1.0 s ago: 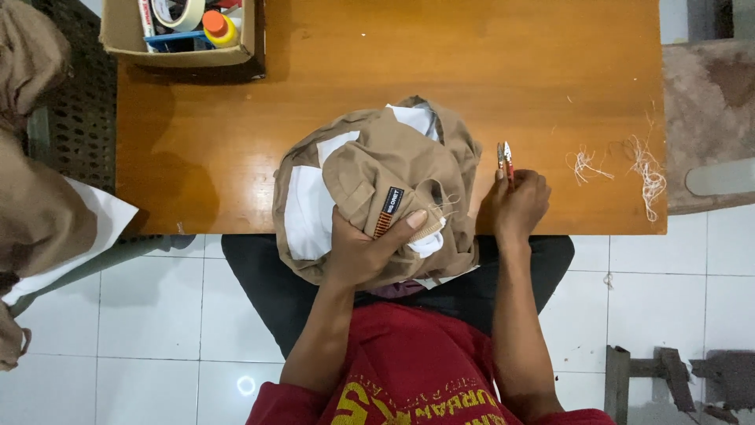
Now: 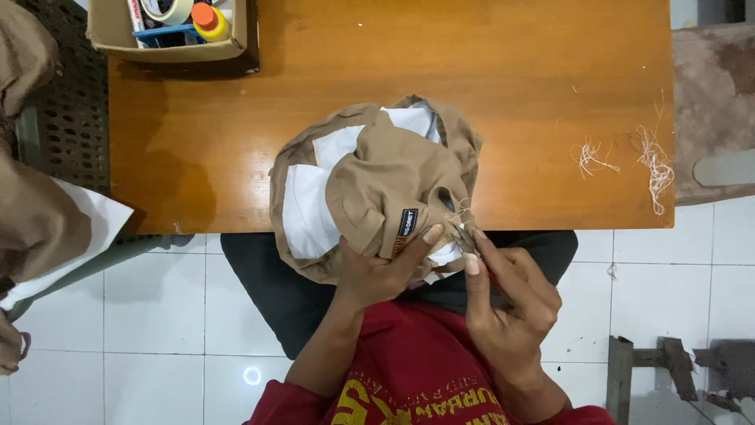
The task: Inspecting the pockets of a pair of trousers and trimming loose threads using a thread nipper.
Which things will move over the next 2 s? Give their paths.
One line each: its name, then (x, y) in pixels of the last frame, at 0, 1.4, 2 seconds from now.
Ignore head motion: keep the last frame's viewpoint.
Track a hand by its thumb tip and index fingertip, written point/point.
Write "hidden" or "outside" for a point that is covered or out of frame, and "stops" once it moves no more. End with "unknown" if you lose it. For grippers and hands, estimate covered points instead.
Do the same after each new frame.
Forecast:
left hand: (430, 235)/(438, 230) (442, 248)/(440, 233) (435, 230)/(428, 222)
right hand: (471, 258)/(481, 234) (466, 246)/(477, 229) (464, 244)/(473, 226)

